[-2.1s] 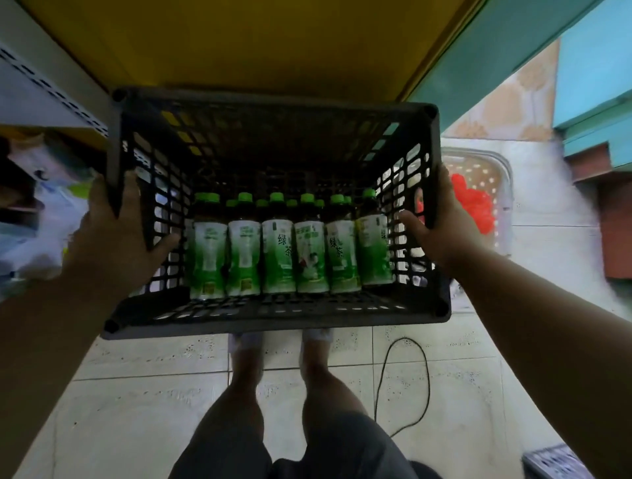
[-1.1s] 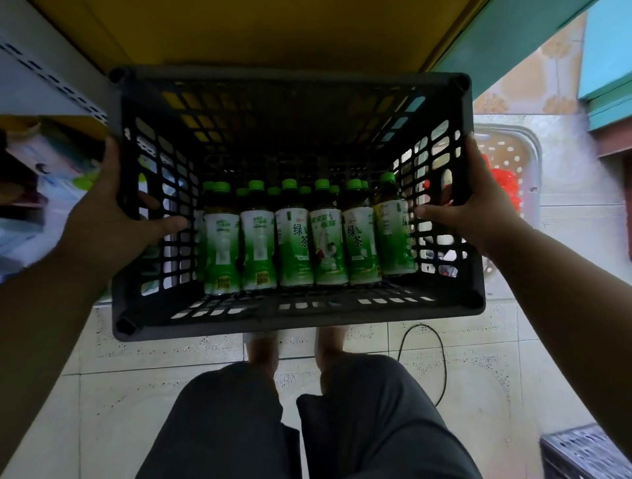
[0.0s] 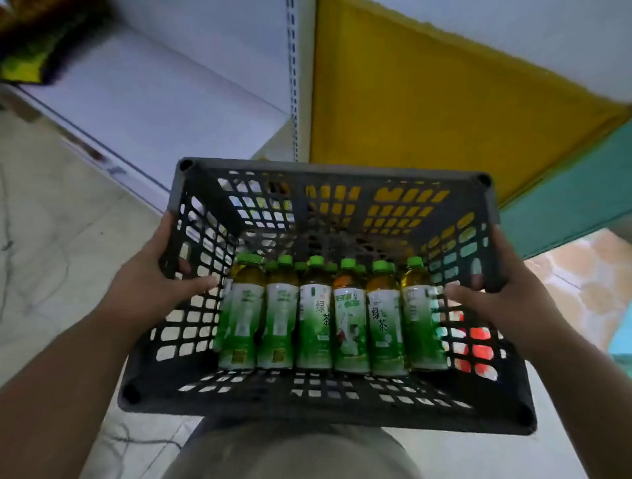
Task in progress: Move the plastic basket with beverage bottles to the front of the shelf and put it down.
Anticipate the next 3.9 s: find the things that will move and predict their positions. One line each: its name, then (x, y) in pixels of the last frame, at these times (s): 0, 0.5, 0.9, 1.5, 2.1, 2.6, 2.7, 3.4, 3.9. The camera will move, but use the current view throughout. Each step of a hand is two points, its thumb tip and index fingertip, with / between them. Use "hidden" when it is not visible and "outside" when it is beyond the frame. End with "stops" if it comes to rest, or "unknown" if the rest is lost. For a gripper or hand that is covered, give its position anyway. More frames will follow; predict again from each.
black plastic basket: (331, 294) (33, 429) outside outside outside outside outside outside hidden
left hand: (219, 278)/(174, 204) outside outside outside outside outside outside unknown
right hand: (445, 293)/(489, 220) (113, 334)/(149, 218) outside outside outside outside outside unknown

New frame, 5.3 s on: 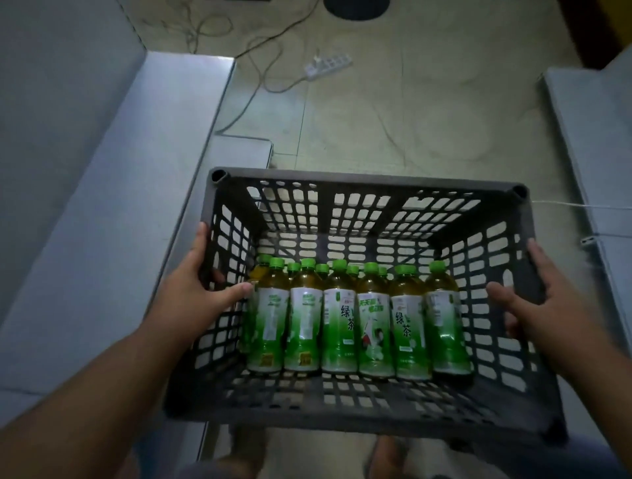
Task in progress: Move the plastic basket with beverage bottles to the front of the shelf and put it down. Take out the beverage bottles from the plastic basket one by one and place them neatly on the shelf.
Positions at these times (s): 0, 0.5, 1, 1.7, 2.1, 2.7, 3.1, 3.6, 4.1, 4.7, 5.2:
black plastic basket: (365, 301) (344, 296) (345, 294) stops
green tea bottle: (270, 316) (270, 316) (270, 316) (270, 316) (284, 307) (289, 298) (102, 341) outside outside outside outside
left hand: (249, 283)/(196, 218) (278, 295)/(256, 260) (286, 313)/(260, 275) (288, 309)/(254, 272) (289, 311)/(254, 272) (282, 322)/(256, 270) (125, 376)/(67, 326) (54, 388)/outside (59, 378)/outside (54, 385)/outside (246, 340)/(227, 293)
right hand: (485, 284)/(527, 231) (404, 287)/(418, 265) (375, 314)/(410, 289) (280, 292)/(297, 276) (272, 299)/(287, 278) (269, 290)/(282, 267) (50, 353)/(56, 302) outside outside outside (242, 319)/(252, 274)

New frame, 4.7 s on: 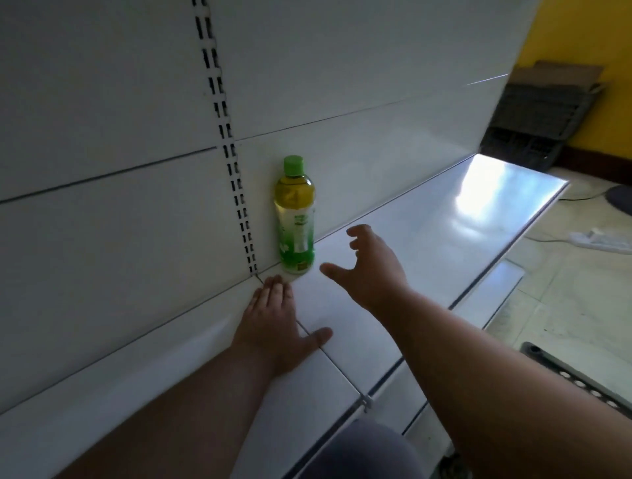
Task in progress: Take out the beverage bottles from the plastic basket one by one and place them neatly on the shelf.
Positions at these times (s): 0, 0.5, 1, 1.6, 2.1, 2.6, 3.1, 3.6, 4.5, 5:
green tea bottle: outside outside outside outside outside (510, 306) (356, 252) (340, 217) (326, 203) (326, 203)
left hand: (330, 324)/(285, 275) outside/(623, 375) outside/(556, 436) outside/(547, 434) outside/(559, 423) (442, 348)/(393, 264) (353, 332)/(316, 275) (351, 332)/(315, 275) (364, 336)/(339, 280) outside/(631, 439)
right hand: (320, 267)/(349, 230) outside outside (517, 465)/outside (589, 455)/(621, 439) (467, 283)/(508, 240) (330, 249)/(375, 209) (324, 236)/(354, 210) (401, 309)/(421, 256) outside

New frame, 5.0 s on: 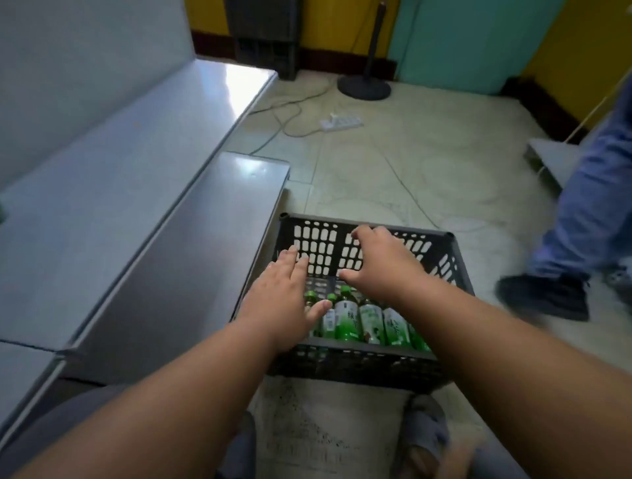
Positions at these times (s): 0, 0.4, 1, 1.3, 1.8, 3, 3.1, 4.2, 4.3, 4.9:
green tea bottle: (347, 316) (347, 316) (342, 316) (357, 288) (138, 136) outside outside stops
left hand: (333, 294)/(306, 244) (345, 307)/(311, 270) (341, 305)/(310, 269) (341, 303)/(307, 266) (194, 211)/(137, 156) (84, 265)/(1, 232) (83, 267)/(3, 232) (314, 243)/(288, 193) (364, 267)/(335, 217) (364, 314)/(329, 277)
right hand: (336, 272)/(352, 233) (345, 293)/(362, 275) (327, 303)/(347, 287) (339, 277)/(356, 258) (89, 131)/(119, 69) outside/(16, 146) outside/(9, 142) (327, 230)/(345, 194) (371, 254)/(388, 222) (358, 311)/(377, 299)

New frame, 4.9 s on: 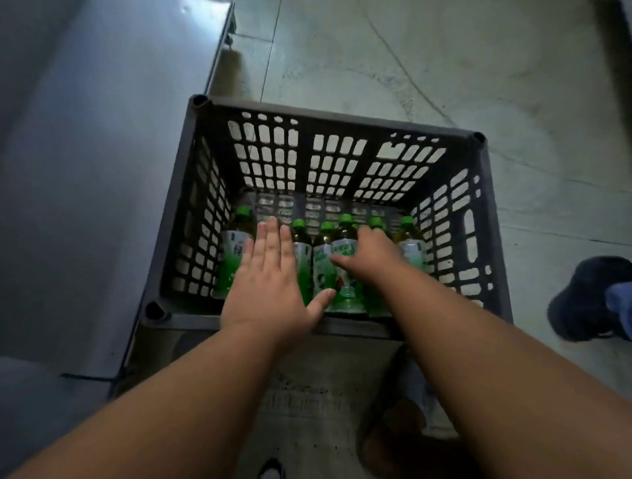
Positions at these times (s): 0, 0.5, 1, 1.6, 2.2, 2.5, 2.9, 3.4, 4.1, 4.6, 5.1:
green tea bottle: (346, 265) (325, 255) hidden hidden hidden hidden hidden hidden hidden hidden hidden
green tea bottle: (378, 286) (378, 286) (378, 286) (378, 286) (378, 286) (378, 286) (378, 286) (378, 286) (378, 286) (377, 249) (374, 226)
left hand: (332, 281)/(278, 220) (332, 278)/(282, 217) (108, 184)/outside outside outside outside outside outside (376, 269)/(349, 205) (358, 266)/(329, 214) (363, 254)/(333, 199)
right hand: (328, 257)/(357, 235) (310, 256)/(337, 215) outside unknown

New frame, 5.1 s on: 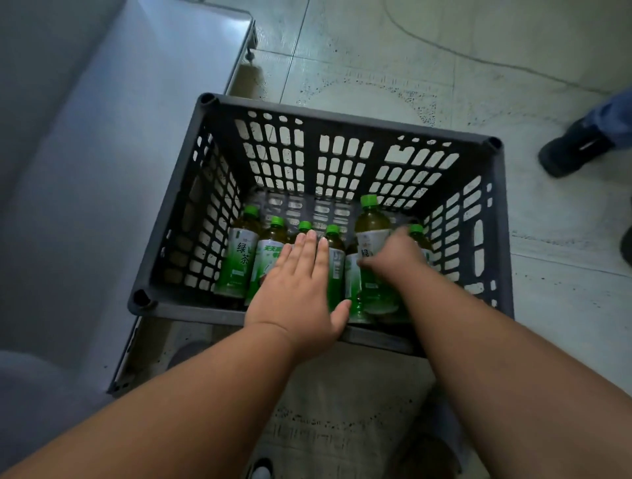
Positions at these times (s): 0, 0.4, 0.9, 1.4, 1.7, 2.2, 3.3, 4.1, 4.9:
green tea bottle: (375, 255) (162, 78) hidden outside outside outside hidden hidden hidden
green tea bottle: (420, 247) (420, 247) (420, 247) (420, 247) (420, 247) (420, 247) (420, 247) (412, 257) (397, 253)
left hand: (352, 291)/(325, 229) (102, 124)/outside outside outside outside outside (359, 266)/(349, 209) (378, 270)/(343, 218) (375, 270)/(335, 218)
right hand: (356, 260)/(391, 239) (141, 116)/(201, 40) unknown

